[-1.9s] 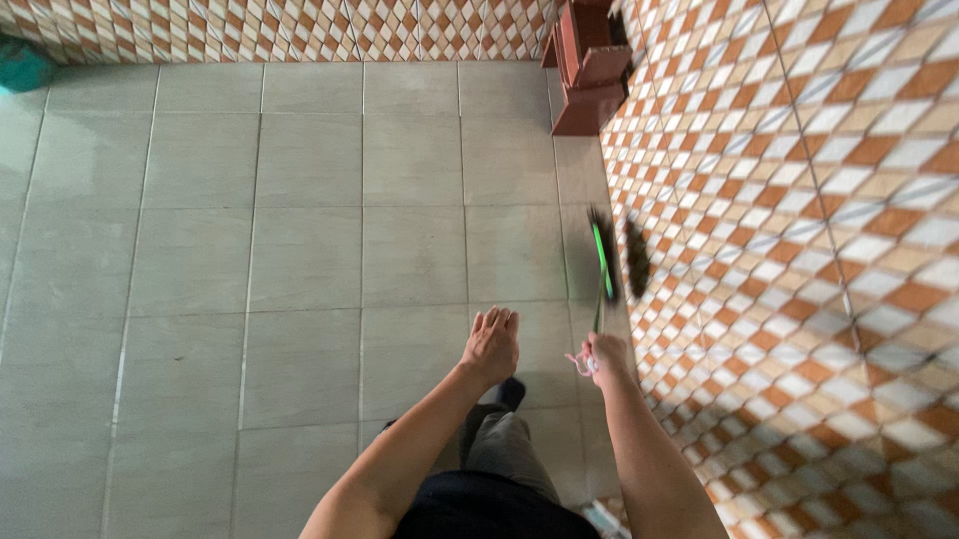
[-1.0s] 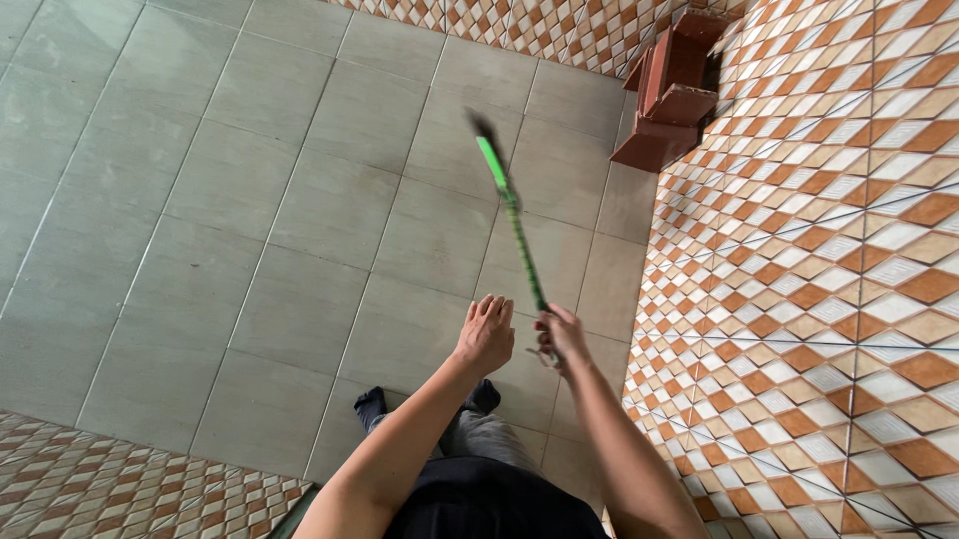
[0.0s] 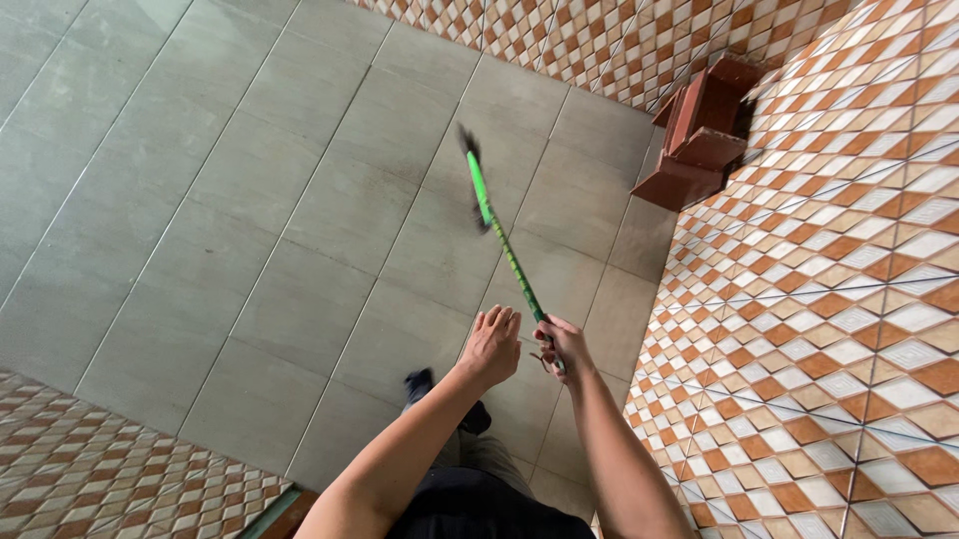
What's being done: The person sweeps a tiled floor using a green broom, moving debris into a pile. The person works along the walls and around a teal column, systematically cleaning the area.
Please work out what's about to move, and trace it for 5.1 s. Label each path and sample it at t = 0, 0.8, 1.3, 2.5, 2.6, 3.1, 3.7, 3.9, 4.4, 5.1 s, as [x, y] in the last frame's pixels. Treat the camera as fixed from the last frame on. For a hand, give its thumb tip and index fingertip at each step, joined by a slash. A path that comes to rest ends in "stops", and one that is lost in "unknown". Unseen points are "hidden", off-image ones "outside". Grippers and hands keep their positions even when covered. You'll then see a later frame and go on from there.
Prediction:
green broom with black bristles: [499, 234] [562, 218] [604, 153] [661, 159] [626, 153] [585, 75] [573, 71] [508, 45] [613, 18] outside
left hand: [516, 346]/[516, 313] [534, 258]/[533, 225] [581, 242]/[582, 219] [609, 186]/[605, 158] [596, 180]/[588, 154] [612, 148]/[601, 122] [565, 105]/[553, 80] [559, 79]/[546, 55] [561, 46]/[549, 20] [536, 48]/[522, 27]
right hand: [543, 322]/[539, 322] [558, 268]/[562, 269] [610, 233]/[607, 240] [654, 202]/[659, 204] [622, 195]/[626, 195] [636, 141]/[629, 138] [583, 115]/[587, 114] [576, 80]/[574, 80] [603, 62]/[605, 59] [565, 37]/[559, 38]

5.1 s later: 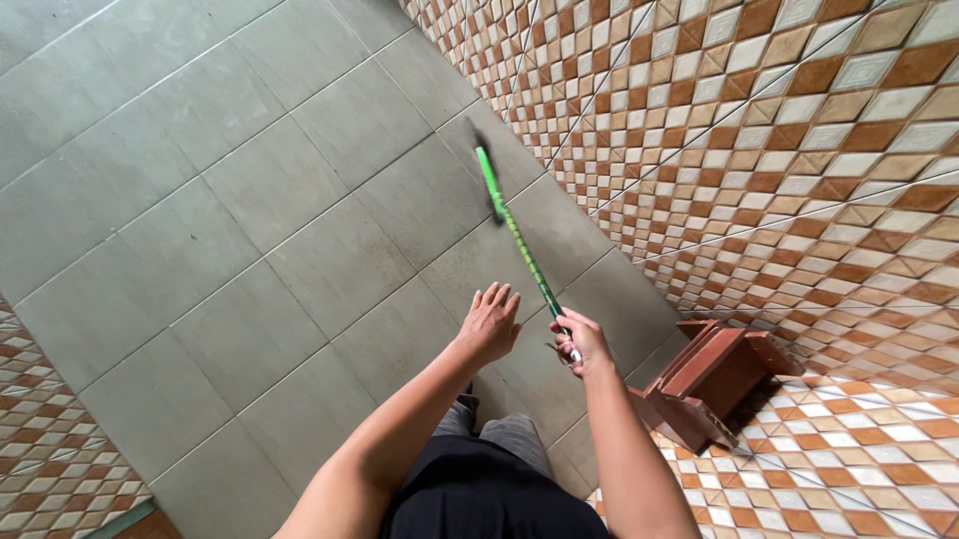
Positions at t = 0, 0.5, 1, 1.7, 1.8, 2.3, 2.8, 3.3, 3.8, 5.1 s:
green broom with black bristles: [511, 228] [584, 275] [447, 176] [490, 147] [461, 128] [500, 82] [393, 59] [454, 132] [420, 118] [535, 250]
left hand: [517, 329]/[516, 295] [514, 309]/[511, 275] [464, 283]/[455, 252] [504, 204]/[486, 178] [509, 186]/[486, 160] [502, 142]/[473, 125] [477, 158]/[447, 144] [475, 188]/[444, 179] [491, 223]/[456, 212] [562, 296]/[526, 295]
right hand: [561, 320]/[558, 313] [564, 298]/[568, 298] [513, 251]/[514, 241] [525, 180]/[527, 188] [523, 155]/[525, 163] [524, 119]/[525, 126] [484, 112]/[481, 109] [486, 166]/[489, 165] [503, 167]/[504, 167] [543, 252]/[541, 253]

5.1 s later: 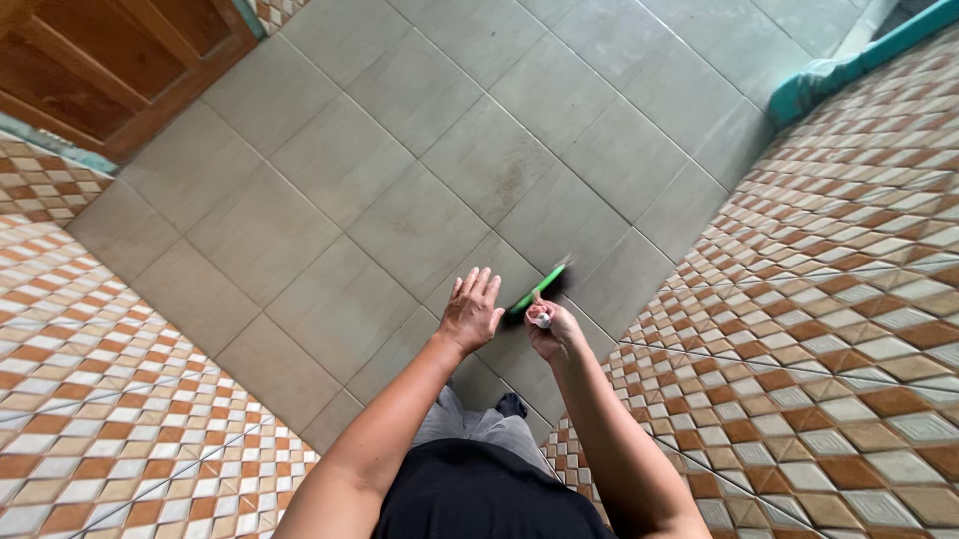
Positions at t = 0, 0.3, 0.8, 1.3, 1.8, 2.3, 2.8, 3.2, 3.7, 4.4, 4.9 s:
green broom with black bristles: [539, 292] [510, 235] [497, 181] [427, 277] [521, 182] [445, 242] [506, 195] [466, 159] [399, 231] [365, 83] [348, 152]
left hand: [500, 313]/[496, 277] [473, 320]/[465, 285] [490, 288]/[476, 255] [510, 272]/[484, 248] [514, 271]/[487, 248] [504, 268]/[477, 247] [508, 250]/[481, 229] [501, 251]/[472, 231] [454, 234]/[422, 215] [397, 152]/[369, 127] [364, 152]/[335, 129]
right hand: [539, 300]/[538, 298] [531, 291]/[531, 299] [550, 265]/[553, 276] [523, 269]/[532, 278] [564, 233]/[566, 236] [523, 260]/[523, 262] [557, 220]/[559, 223] [533, 197]/[539, 201] [466, 219]/[472, 222] [431, 130]/[436, 133] [414, 150]/[416, 153]

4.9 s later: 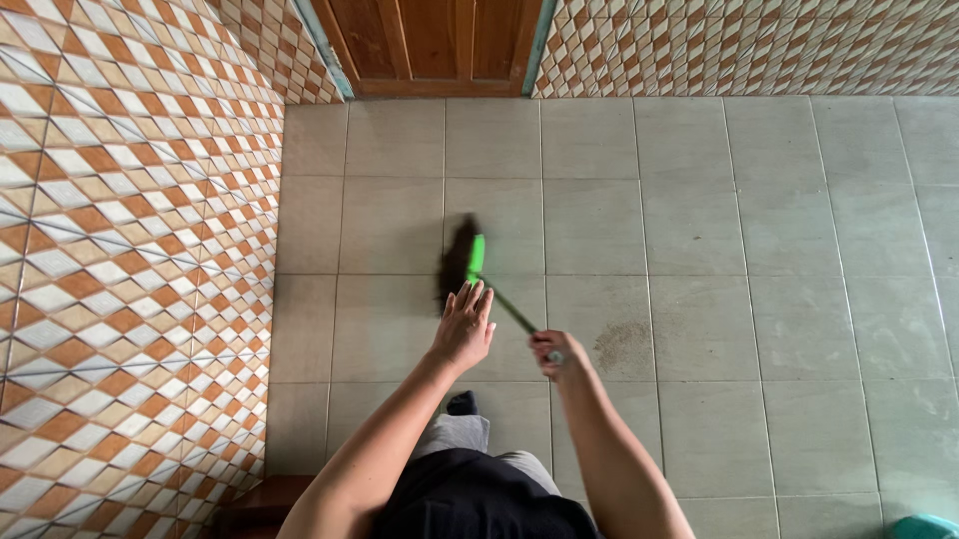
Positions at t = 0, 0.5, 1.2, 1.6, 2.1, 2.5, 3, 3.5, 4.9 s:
green broom with black bristles: [487, 286] [586, 247] [530, 199] [598, 142] [392, 153] [469, 108] [304, 68] [386, 56] [427, 73]
left hand: [490, 325]/[487, 289] [496, 313]/[493, 278] [517, 244]/[514, 214] [525, 203]/[518, 173] [440, 179]/[428, 151] [383, 152]/[377, 123] [320, 108]/[312, 80] [328, 106]/[321, 80] [435, 93]/[442, 65]
right hand: [536, 332]/[535, 337] [565, 315]/[565, 318] [572, 243]/[572, 244] [590, 207]/[593, 209] [465, 190]/[467, 195] [481, 159]/[480, 161] [367, 121]/[369, 129] [412, 107]/[412, 109] [457, 136]/[456, 139]

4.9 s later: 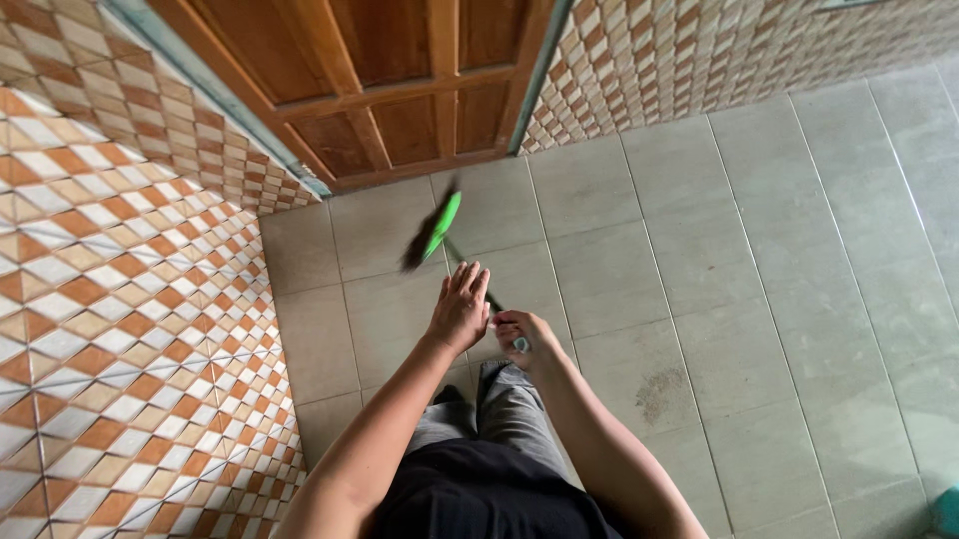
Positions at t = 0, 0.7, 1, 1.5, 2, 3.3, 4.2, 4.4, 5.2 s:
green broom with black bristles: [453, 250] [670, 217] [590, 188] [697, 210] [610, 154] [623, 105] [659, 99] [658, 110] [670, 81]
left hand: [484, 304]/[484, 269] [577, 257]/[580, 222] [620, 231]/[625, 195] [634, 223]/[637, 189] [642, 198]/[650, 164] [670, 119]/[690, 89] [681, 131]/[702, 104] [681, 129]/[703, 102] [697, 105]/[716, 76]
right hand: [501, 313]/[502, 320] [641, 280]/[641, 281] [619, 258]/[617, 261] [698, 267]/[696, 268] [655, 229]/[646, 231] [642, 185]/[634, 181] [672, 179]/[665, 178] [669, 194]/[663, 191] [677, 163]/[668, 158]

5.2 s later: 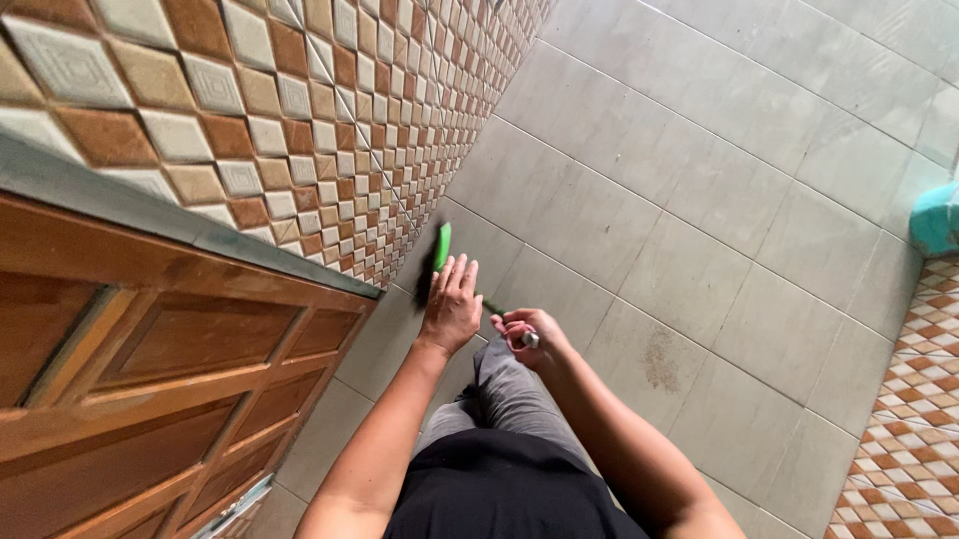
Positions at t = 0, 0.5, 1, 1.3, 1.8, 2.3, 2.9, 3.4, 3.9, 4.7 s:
green broom with black bristles: [441, 255] [558, 195] [467, 155] [546, 128] [519, 101] [608, 136] [559, 111] [671, 131] [529, 48] outside
left hand: [480, 298]/[472, 262] [477, 241]/[468, 205] [511, 174]/[503, 138] [513, 173]/[506, 137] [530, 148]/[526, 112] [568, 133]/[569, 98] [605, 133]/[610, 95] [592, 134]/[597, 97] [588, 43]/[597, 5] outside
right hand: [510, 316]/[499, 318] [577, 245]/[570, 246] [531, 205]/[524, 207] [584, 178]/[581, 180] [559, 166]/[552, 167] [624, 186]/[622, 186] [611, 195]/[605, 196] [648, 198]/[652, 192] [580, 114]/[574, 113] [604, 62]/[601, 65]

